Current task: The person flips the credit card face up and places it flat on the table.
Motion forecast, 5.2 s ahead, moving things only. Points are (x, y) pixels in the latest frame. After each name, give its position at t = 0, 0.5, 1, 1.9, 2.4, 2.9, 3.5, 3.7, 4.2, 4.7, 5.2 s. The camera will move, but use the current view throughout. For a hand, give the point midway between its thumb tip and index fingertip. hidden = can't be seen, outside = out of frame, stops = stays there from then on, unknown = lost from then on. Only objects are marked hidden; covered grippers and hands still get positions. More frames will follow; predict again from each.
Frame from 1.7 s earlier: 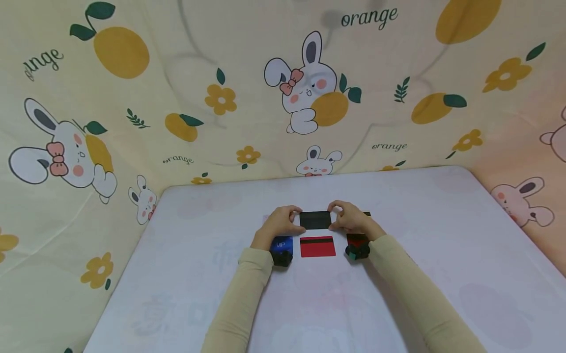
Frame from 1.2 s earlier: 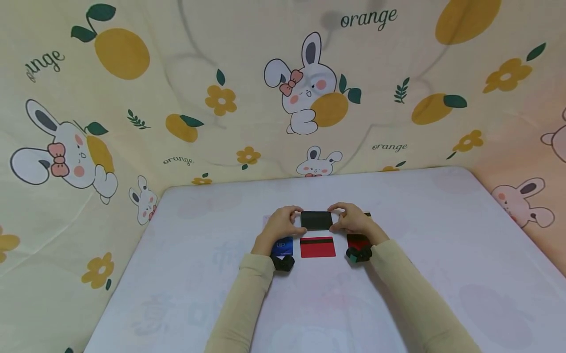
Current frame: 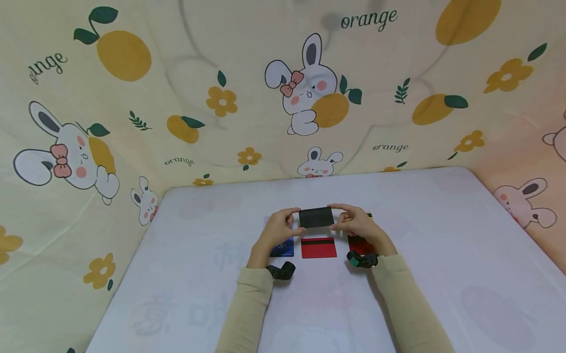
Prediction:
left hand: (309, 220) (309, 223) (309, 218) (322, 217) (323, 217) (322, 216) (321, 214) (321, 213) (321, 211) stops
right hand: (334, 216) (334, 215) (334, 214) (327, 218) (326, 219) (326, 217) (326, 219) (325, 220) (321, 221) (318, 225) (318, 225)

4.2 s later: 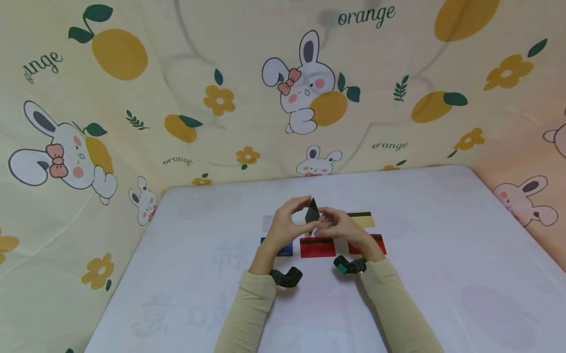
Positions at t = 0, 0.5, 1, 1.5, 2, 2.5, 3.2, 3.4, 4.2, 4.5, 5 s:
left hand: (320, 210) (319, 209) (317, 207) (316, 206) (315, 203) (314, 205) (311, 207) (310, 208) (308, 210) stops
right hand: (320, 220) (317, 224) (317, 224) (318, 225) (319, 223) (321, 221) (326, 219) (327, 218) (330, 216) stops

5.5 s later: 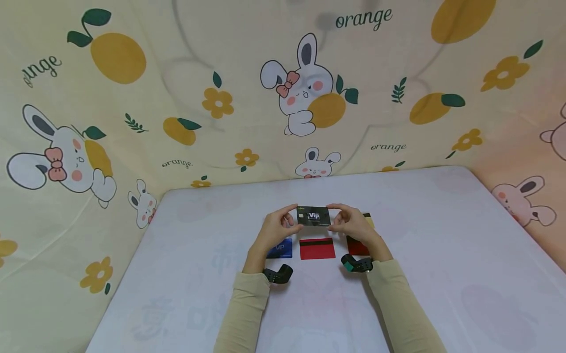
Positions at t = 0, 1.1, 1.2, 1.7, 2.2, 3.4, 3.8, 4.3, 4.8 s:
left hand: (305, 216) (308, 221) (307, 221) (307, 221) (307, 223) (307, 223) (308, 222) (307, 224) (309, 233)
right hand: (332, 217) (333, 219) (333, 219) (332, 219) (333, 221) (331, 221) (332, 221) (331, 221) (333, 229)

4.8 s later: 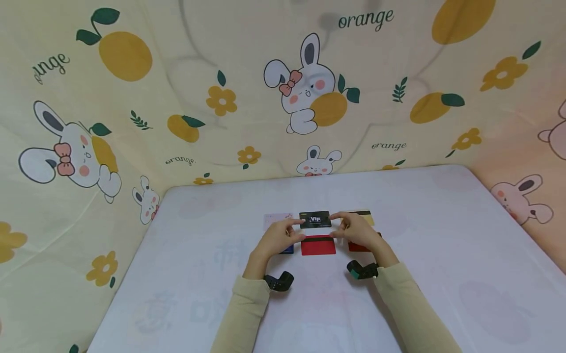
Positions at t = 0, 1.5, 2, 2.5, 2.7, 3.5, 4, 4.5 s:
left hand: (310, 230) (308, 245) stops
right hand: (334, 226) (335, 244) (334, 244) (334, 243) (334, 242) (335, 237) (335, 233) (333, 230)

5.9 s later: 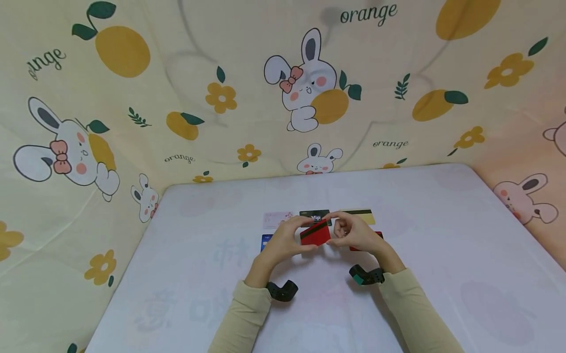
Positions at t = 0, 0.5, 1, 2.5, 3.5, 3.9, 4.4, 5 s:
left hand: (321, 234) (326, 235) (325, 233) (321, 221) (323, 222) (322, 220) stops
right hand: (330, 232) (327, 234) (327, 233) (320, 237) (320, 239) (321, 238) (326, 235) (328, 234)

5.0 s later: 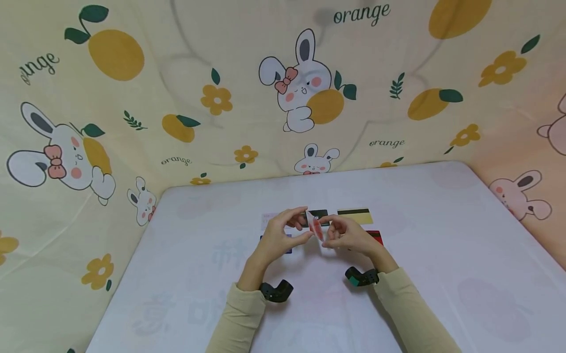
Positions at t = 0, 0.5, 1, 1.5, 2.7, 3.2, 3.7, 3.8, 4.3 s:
red and white card: (316, 227) (316, 226) (316, 227) (317, 228) (316, 233) (316, 236) (317, 239) stops
left hand: (315, 222) (313, 223) (310, 226) (308, 227) (307, 234) (308, 238) stops
right hand: (325, 234) (329, 233) (334, 231) (337, 230) (338, 233) (337, 236) stops

